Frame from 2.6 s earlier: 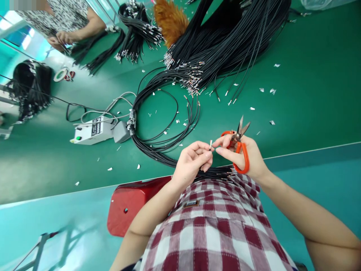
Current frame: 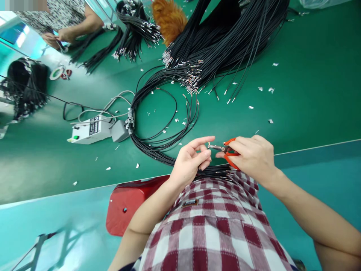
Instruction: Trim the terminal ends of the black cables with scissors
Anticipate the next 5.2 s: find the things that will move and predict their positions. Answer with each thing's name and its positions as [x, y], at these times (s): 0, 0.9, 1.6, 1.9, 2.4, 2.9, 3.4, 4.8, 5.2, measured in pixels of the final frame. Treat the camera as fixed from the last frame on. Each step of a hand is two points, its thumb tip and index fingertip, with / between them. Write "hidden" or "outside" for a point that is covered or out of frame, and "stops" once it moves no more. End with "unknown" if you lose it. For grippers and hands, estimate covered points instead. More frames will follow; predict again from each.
orange-handled scissors: [228, 151] [244, 142] [233, 146] [227, 148] [224, 148] [225, 149] [230, 147] [223, 147] [232, 144]
black cable with stripped end: [208, 149] [220, 152] [211, 146] [209, 145] stops
left hand: [214, 150]/[215, 137] [226, 155]/[221, 158] [217, 148]/[210, 153] [214, 146]/[208, 151] [213, 146]/[207, 151] [213, 146]/[207, 151] [215, 147]/[208, 151] [210, 146]/[209, 151] [213, 146]/[207, 151]
right hand: [218, 151]/[230, 151] [220, 150]/[232, 144] [220, 146]/[229, 145] [220, 146]/[230, 145] [220, 145]/[228, 147] [218, 148]/[228, 150] [218, 150]/[230, 147] [217, 145]/[227, 143] [220, 146]/[232, 144]

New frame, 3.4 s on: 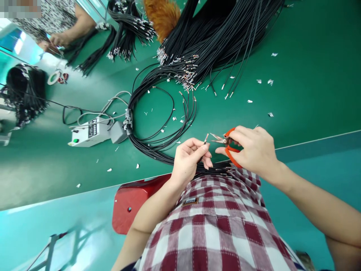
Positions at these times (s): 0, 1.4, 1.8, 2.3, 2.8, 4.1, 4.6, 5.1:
orange-handled scissors: [228, 144] [221, 143] [230, 140] [225, 144] [226, 148] [242, 138] [240, 135] [231, 147]
black cable with stripped end: [205, 142] [203, 142] [205, 142] [206, 142] [207, 144] [215, 147] [212, 146] [211, 143]
left hand: [211, 144]/[205, 148] [206, 144]/[206, 148] [210, 143]/[205, 148] [212, 143]/[206, 148] [213, 145]/[207, 150] [215, 150]/[221, 156] [214, 147]/[212, 149] [215, 144]/[210, 146]
right hand: [216, 147]/[228, 144] [215, 142]/[226, 140] [217, 143]/[230, 140] [219, 143]/[232, 141] [219, 147]/[234, 149] [216, 145]/[229, 143] [216, 139]/[226, 138] [228, 148]/[241, 146]

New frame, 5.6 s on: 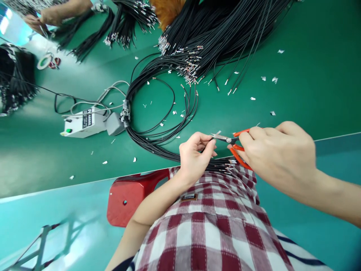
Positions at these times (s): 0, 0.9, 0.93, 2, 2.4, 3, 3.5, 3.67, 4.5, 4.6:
orange-handled scissors: [234, 143] [223, 135] [223, 135] [247, 128] [253, 127] [253, 126] [247, 131] [243, 137] [240, 134] [239, 134]
black cable with stripped end: [213, 138] [203, 135] [203, 135] [176, 109] [176, 104] hidden hidden hidden hidden hidden
left hand: [218, 140]/[211, 142] [208, 135]/[205, 134] [208, 135]/[205, 134] [170, 98]/[162, 100] [198, 128]/[198, 123] [216, 147]/[220, 145] [223, 144]/[222, 147] [218, 142]/[216, 145] [218, 138]/[215, 146] [218, 138]/[216, 147]
right hand: [250, 137]/[250, 146] [219, 136]/[228, 130] [219, 136]/[229, 130] [227, 128]/[238, 136] [234, 125]/[242, 135] [246, 127]/[234, 133] [231, 136]/[232, 135] [227, 140]/[227, 138] [223, 137]/[225, 135] [222, 137]/[225, 135]

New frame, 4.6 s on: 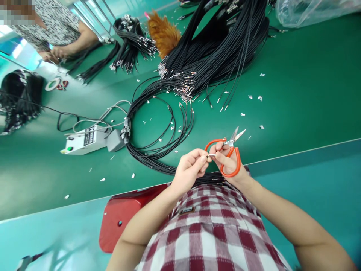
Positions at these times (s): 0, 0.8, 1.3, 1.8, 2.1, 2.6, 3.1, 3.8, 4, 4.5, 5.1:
orange-handled scissors: [229, 150] [230, 145] [229, 145] [227, 166] [228, 164] [228, 164] [230, 168] [225, 175] [234, 161] [228, 162] [236, 127]
black cable with stripped end: [208, 156] [208, 154] [208, 154] [208, 152] [208, 153] [208, 153] [207, 152] [215, 172] [223, 179] [220, 172] [207, 152]
left hand: [210, 155]/[209, 161] [209, 154]/[210, 160] [210, 152]/[210, 160] [210, 150]/[210, 158] [211, 151]/[211, 159] [212, 152]/[211, 160] [210, 152]/[210, 159] [226, 173]/[216, 181] [225, 179]/[219, 185] [214, 175]/[220, 171] [209, 151]/[210, 156]
right hand: [214, 153]/[217, 150] [212, 148]/[219, 148] [214, 147]/[218, 147] [212, 171]/[228, 173] [211, 170]/[228, 171] [209, 169]/[228, 171] [215, 169]/[233, 174] [227, 167]/[230, 172] [226, 177]/[229, 173] [222, 174]/[223, 168] [230, 128]/[234, 125]

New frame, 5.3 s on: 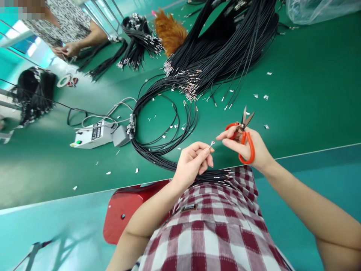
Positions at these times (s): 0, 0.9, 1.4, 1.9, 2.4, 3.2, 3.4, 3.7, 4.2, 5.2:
orange-handled scissors: [242, 135] [246, 136] [244, 141] [234, 151] [254, 139] [245, 147] [246, 146] [236, 174] [232, 176] [235, 174]
black cable with stripped end: [210, 147] [214, 149] [215, 150] [216, 150] [218, 151] [221, 149] [219, 150] stops
left hand: [212, 147]/[213, 152] [221, 150]/[213, 155] [221, 150]/[213, 155] [222, 151]/[214, 155] [223, 151]/[218, 156] [222, 152]/[220, 153] [219, 148]/[215, 151] [219, 146]/[214, 148] [217, 149]/[215, 151] [217, 150]/[215, 152]
right hand: [222, 140]/[229, 137] [224, 140]/[233, 140] [220, 145]/[232, 143] [223, 150]/[225, 151] [227, 144]/[235, 144] [222, 151]/[233, 149] [227, 147]/[234, 147] [233, 165]/[228, 183] [228, 164]/[231, 188] [229, 165]/[235, 190]

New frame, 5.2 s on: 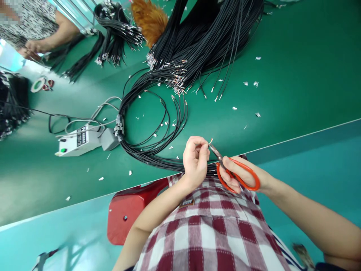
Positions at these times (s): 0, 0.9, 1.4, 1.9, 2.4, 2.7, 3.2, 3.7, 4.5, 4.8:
orange-handled scissors: [228, 166] [230, 161] [245, 155] [221, 131] [214, 145] [210, 145] [211, 148] [213, 147] [212, 131] [203, 136]
black cable with stripped end: [209, 145] [211, 146] [206, 139] [201, 148] [189, 146] [188, 146] [188, 148] [188, 147] [192, 149] [192, 154]
left hand: [207, 143]/[206, 146] [209, 146]/[208, 150] [211, 138]/[201, 138] [204, 150]/[200, 150] [190, 146]/[194, 141] [189, 146]/[192, 143] [189, 148]/[192, 147] [190, 148]/[193, 144] [192, 149]/[196, 149] [192, 158]/[193, 145]
right hand: [221, 158]/[229, 182] [228, 155]/[234, 173] [253, 145]/[246, 167] [198, 142]/[210, 136] [203, 149]/[215, 144] [203, 146]/[214, 141] [207, 146]/[220, 147] [204, 150]/[216, 143] [194, 143]/[205, 138] [193, 150]/[199, 144]

